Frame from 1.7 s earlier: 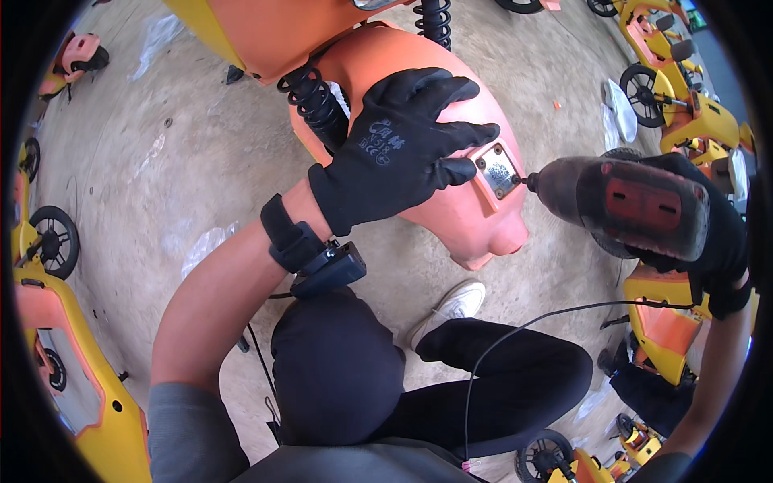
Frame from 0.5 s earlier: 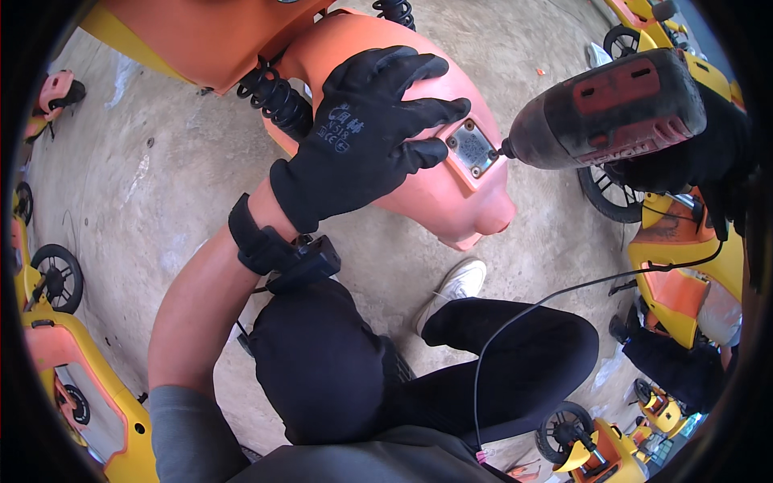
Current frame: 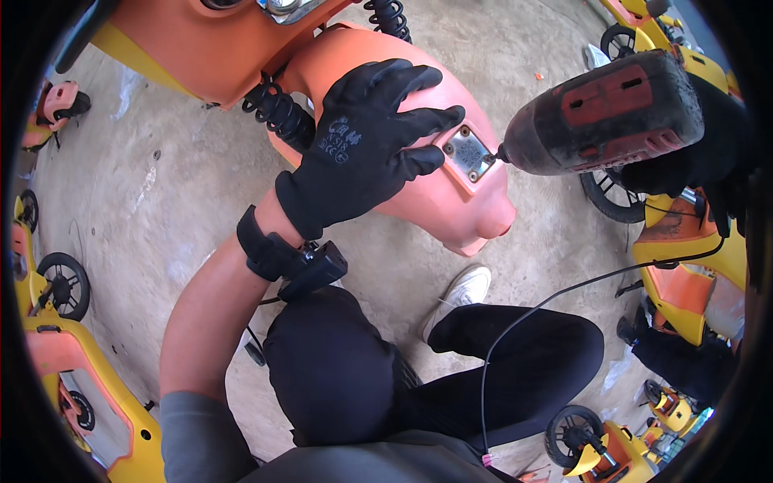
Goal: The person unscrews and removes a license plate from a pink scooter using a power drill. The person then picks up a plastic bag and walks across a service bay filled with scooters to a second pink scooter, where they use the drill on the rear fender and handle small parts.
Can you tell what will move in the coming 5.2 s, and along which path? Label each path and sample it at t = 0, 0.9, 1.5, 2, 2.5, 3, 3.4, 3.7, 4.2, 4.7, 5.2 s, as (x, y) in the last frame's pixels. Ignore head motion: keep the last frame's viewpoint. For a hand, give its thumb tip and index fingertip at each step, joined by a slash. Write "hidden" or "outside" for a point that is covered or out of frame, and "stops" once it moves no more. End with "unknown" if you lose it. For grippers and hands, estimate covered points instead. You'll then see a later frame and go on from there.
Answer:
red and black power drill: (604, 116) (678, 182) (613, 192) (568, 201) (552, 206) (537, 200) (525, 220) (529, 215) (524, 232) (525, 237) (525, 241)
left hand: (430, 154)/(454, 112) (481, 160)/(496, 150) (213, 297)/(213, 295) (207, 278)/(204, 266) (380, 106)/(382, 89) (421, 113)/(423, 93) (438, 99)/(433, 89) (429, 100)/(425, 88) (418, 112)/(424, 81) (428, 131)/(422, 82) (427, 130)/(420, 82)
right hand: (639, 218)/(615, 163) (644, 232)/(639, 170) (589, 247)/(584, 187) (546, 266)/(537, 227) (530, 254)/(529, 220) (528, 256)/(521, 226) (538, 228)/(530, 228) (527, 249)/(529, 214) (525, 253)/(528, 235) (521, 271)/(523, 235) (521, 275)/(524, 234)

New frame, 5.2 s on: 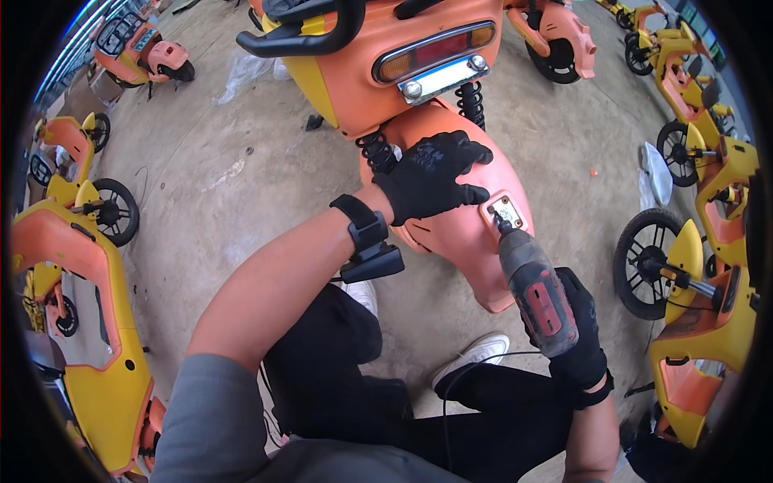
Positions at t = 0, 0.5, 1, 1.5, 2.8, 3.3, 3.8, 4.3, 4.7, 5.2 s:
red and black power drill: (537, 293) (538, 293) (537, 292) (563, 279) (578, 226) hidden hidden hidden hidden hidden
left hand: (481, 196)/(484, 159) (482, 194)/(485, 159) (484, 194)/(486, 158) (484, 195)/(487, 157) (492, 196)/(496, 157) (492, 194)/(495, 157) (490, 193)/(503, 157) (485, 188)/(497, 153) (487, 191)/(498, 154) (488, 178)/(499, 153)
right hand: (529, 321)/(538, 288) (528, 318)/(537, 289) (530, 317)/(538, 287) (543, 313)/(551, 288) (593, 265)/(577, 216) unknown

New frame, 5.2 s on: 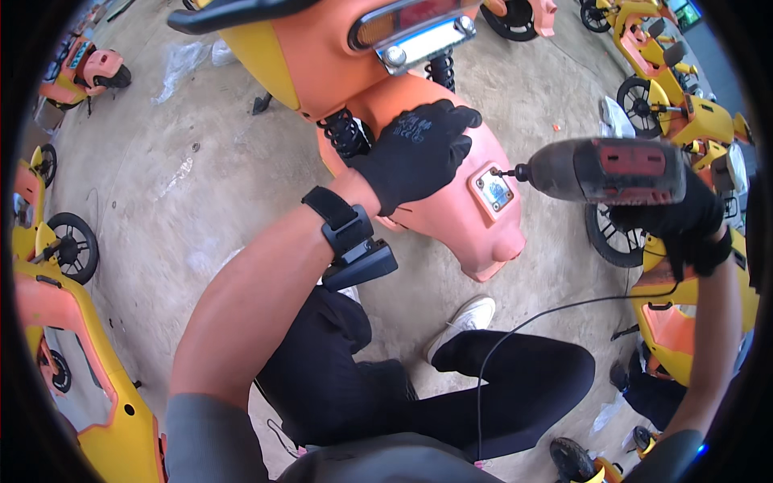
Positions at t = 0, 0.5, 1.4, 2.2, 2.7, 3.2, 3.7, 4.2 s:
red and black power drill: hidden (590, 208) (581, 207) (569, 200) (563, 194) (556, 197) (563, 191) (558, 190)
left hand: (461, 151)/(470, 124) (495, 176)/(495, 178) (493, 166)/(491, 187) (299, 204)/(295, 210) (234, 310)/(234, 303) (234, 314)/(231, 327) (241, 316)/(235, 315) (249, 334)/(249, 339)

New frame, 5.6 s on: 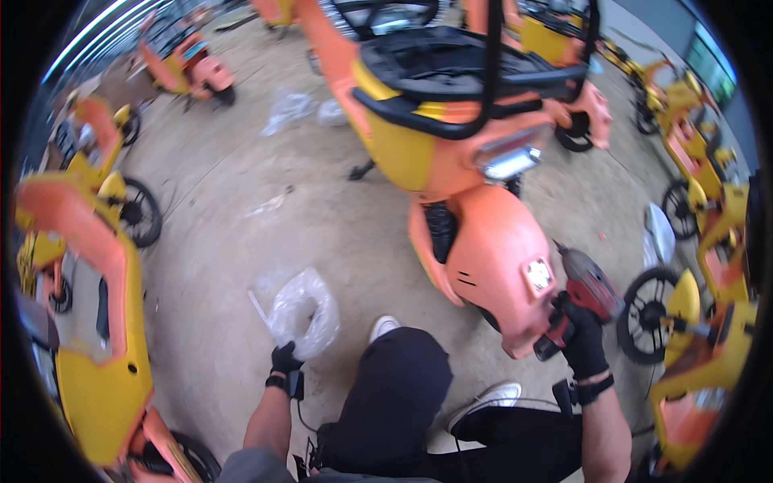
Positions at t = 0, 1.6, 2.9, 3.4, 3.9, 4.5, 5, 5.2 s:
red and black power drill: (588, 284) (631, 293) (582, 312) (602, 329) (672, 385) (665, 257) (643, 296) (645, 301)
clear plastic bag of screws: (303, 314) (345, 306) (287, 324) (193, 385) (137, 373) hidden hidden hidden
long black-handled screwdriver: (271, 330) (289, 319) (220, 314) (129, 375) (169, 416) hidden hidden hidden
left hand: (293, 342)/(292, 337) (300, 339)/(297, 339) (221, 348)/(220, 346) (148, 411)/(152, 404) (228, 445)/(231, 439) unknown
right hand: (569, 306)/(562, 297) (615, 324)/(610, 293) (573, 325)/(574, 330) (606, 352)/(609, 349) (643, 393)/(643, 393) (662, 296)/(662, 296) (653, 315)/(655, 321) (658, 319)/(660, 322)

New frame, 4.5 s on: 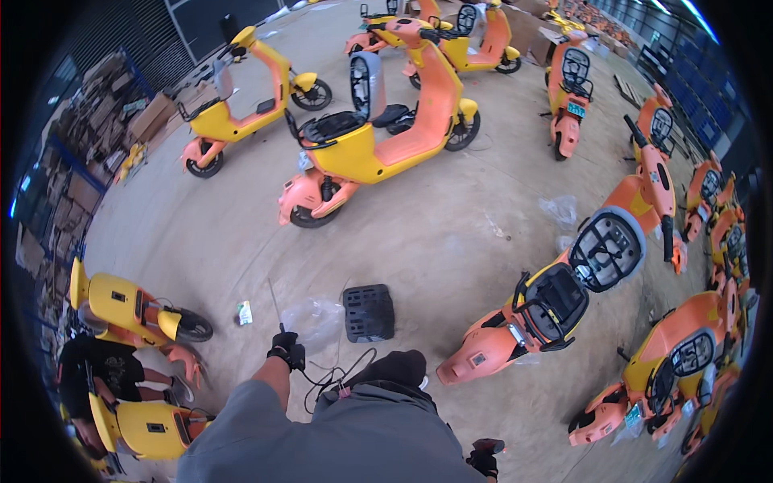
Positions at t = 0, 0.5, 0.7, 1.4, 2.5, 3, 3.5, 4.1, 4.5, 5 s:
red and black power drill: (488, 447) (468, 424) (467, 418) (428, 402) (423, 263) (404, 251) (395, 258) (304, 256) (300, 267) (288, 279)
clear plastic bag of screws: (310, 325) (284, 343) (268, 339) (245, 335) (250, 345) (232, 322) (210, 297) (198, 247) (204, 208) (207, 190)
long black-handled screwdriver: (279, 318) (250, 348) (237, 345) (224, 347) (232, 364) (214, 342) (190, 313) (178, 249) (183, 204) (187, 183)
left hand: (295, 332)/(297, 338) (268, 357)/(271, 360) (254, 354)/(258, 355) (239, 354)/(242, 354) (245, 360)/(249, 360) (228, 338)/(232, 339) (201, 312)/(205, 314) (186, 257)/(189, 259) (188, 212)/(191, 214) (189, 192)/(192, 194)
right hand: (466, 446)/(465, 449) (456, 434)/(453, 438) (456, 429)/(454, 433) (415, 418)/(416, 421) (421, 279)/(425, 281) (401, 265)/(403, 269) (390, 270)/(393, 272) (291, 267)/(294, 270) (288, 273)/(288, 278) (273, 285)/(274, 287)

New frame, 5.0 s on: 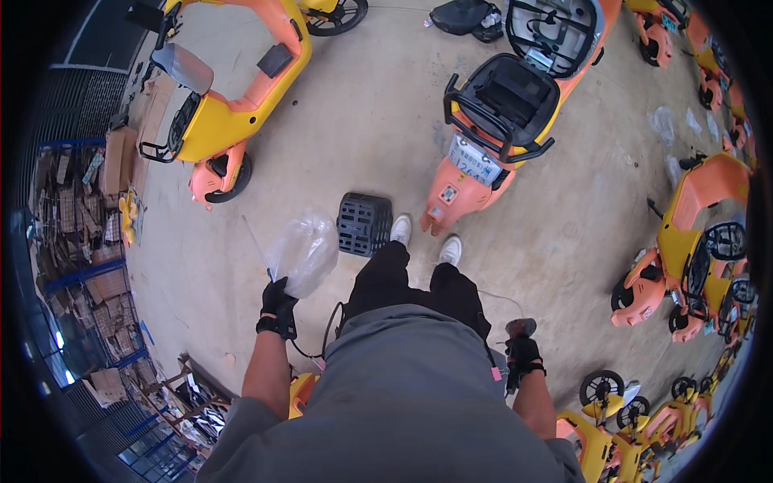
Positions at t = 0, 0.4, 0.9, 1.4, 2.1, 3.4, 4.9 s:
red and black power drill: (521, 328) (497, 343) (419, 371) (381, 364) (329, 329) (231, 215) (225, 210)
clear plastic bag of screws: (303, 252) (304, 234) (333, 178) (375, 184) (508, 243) (460, 269) (369, 342)
long black-handled screwdriver: (266, 266) (269, 241) (298, 173) (358, 142) (548, 221) (500, 273) (394, 353)
left hand: (284, 278)/(285, 272) (284, 253)/(286, 246) (303, 188)/(310, 185) (336, 165)/(343, 157) (513, 206)/(514, 203) (478, 255)/(476, 252) (382, 342)/(387, 339)
right hand: (507, 342)/(509, 344) (479, 355)/(480, 355) (401, 372)/(402, 371) (363, 358)/(364, 359) (324, 313)/(320, 311) (236, 205)/(237, 205) (228, 213)/(231, 208)

